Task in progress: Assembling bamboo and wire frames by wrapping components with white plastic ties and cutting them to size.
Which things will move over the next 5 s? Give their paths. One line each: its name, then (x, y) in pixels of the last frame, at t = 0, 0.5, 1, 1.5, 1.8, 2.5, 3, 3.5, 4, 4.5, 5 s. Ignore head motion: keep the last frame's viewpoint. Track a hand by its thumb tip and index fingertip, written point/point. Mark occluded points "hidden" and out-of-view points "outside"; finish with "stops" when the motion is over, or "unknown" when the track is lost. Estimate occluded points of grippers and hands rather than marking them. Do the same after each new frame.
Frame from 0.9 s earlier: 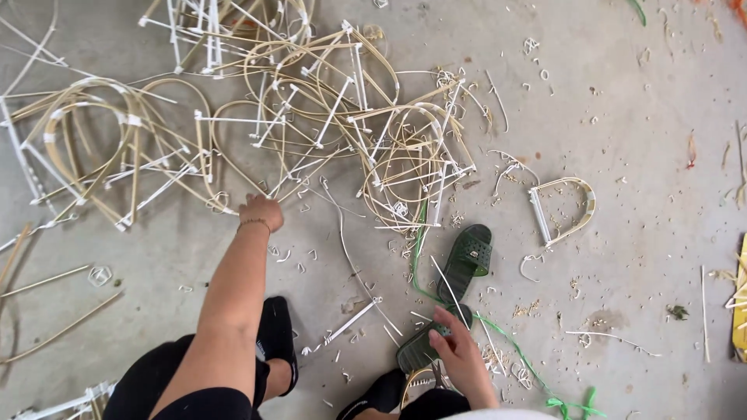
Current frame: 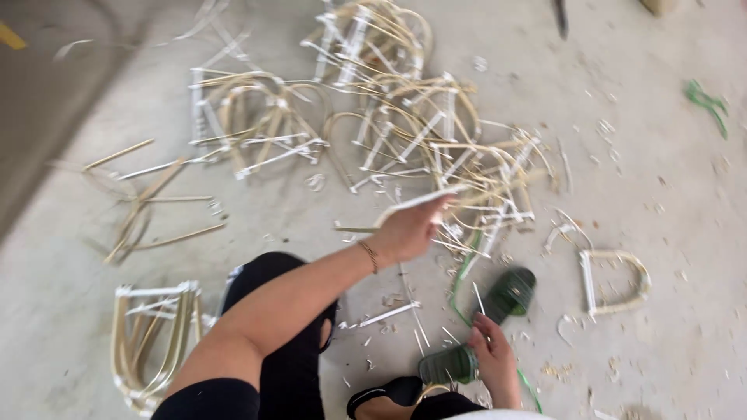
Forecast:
large bamboo U-frame with white crossbar and taped-on strip: (441, 204) (418, 237) (348, 250) (354, 211) stops
small thin bamboo U-frame with white crossbar: hidden hidden hidden (455, 230) (455, 230) (457, 283) (454, 269) stops
bent bamboo strip: hidden hidden hidden hidden hidden hidden (481, 172) (481, 190) (483, 306) (452, 337) (435, 283)
white plastic crossbar: hidden hidden hidden hidden hidden hidden hidden (493, 185) (434, 224) (501, 291) (528, 324)
left hand: (428, 227)/(445, 196) (396, 259)/(404, 261) (365, 263)/(366, 265) (389, 301)/(390, 278) (394, 310)/(396, 285) (401, 318)/(409, 289) (386, 325)/(399, 306) (400, 316)/(413, 286) (436, 261)/(436, 264) (450, 320)/(446, 320) (427, 348)/(437, 337)
right hand: (474, 331)/(477, 315) (478, 348)/(475, 332) (438, 358)/(444, 345) (441, 301)/(446, 292) (415, 266)/(421, 259) (420, 321)/(414, 303) (452, 202)/(462, 181) (487, 213)/(486, 212) (517, 327)/(501, 324) (525, 360)/(552, 343) (464, 375)/(473, 350)

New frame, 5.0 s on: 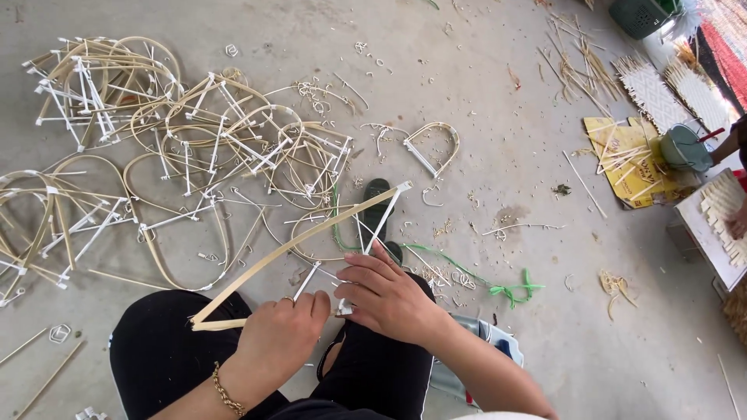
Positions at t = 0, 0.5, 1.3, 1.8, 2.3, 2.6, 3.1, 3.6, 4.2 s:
large bamboo U-frame with white crossbar and taped-on strip: (187, 251) (187, 251) (187, 251) (187, 251) (187, 251) (187, 251) (187, 251) (177, 239) (193, 244)
bent bamboo strip: (263, 264) (281, 309) (246, 245) (162, 341) outside outside stops
white plastic crossbar: (373, 239) (413, 287) (390, 292) (389, 260) (419, 251) (430, 247) (475, 300) (416, 290) (374, 310)
left hand: (311, 319)/(313, 304) (320, 369)/(314, 356) (348, 352)/(355, 304) (335, 369)/(332, 362) (42, 354)/(29, 350) (167, 316)/(159, 314) (230, 311)/(220, 304) (164, 271)/(134, 261) (152, 235)/(124, 217)
right hand: (349, 317)/(339, 293) (341, 376)/(360, 358) (441, 197)/(434, 223) (378, 352)/(383, 337) unknown

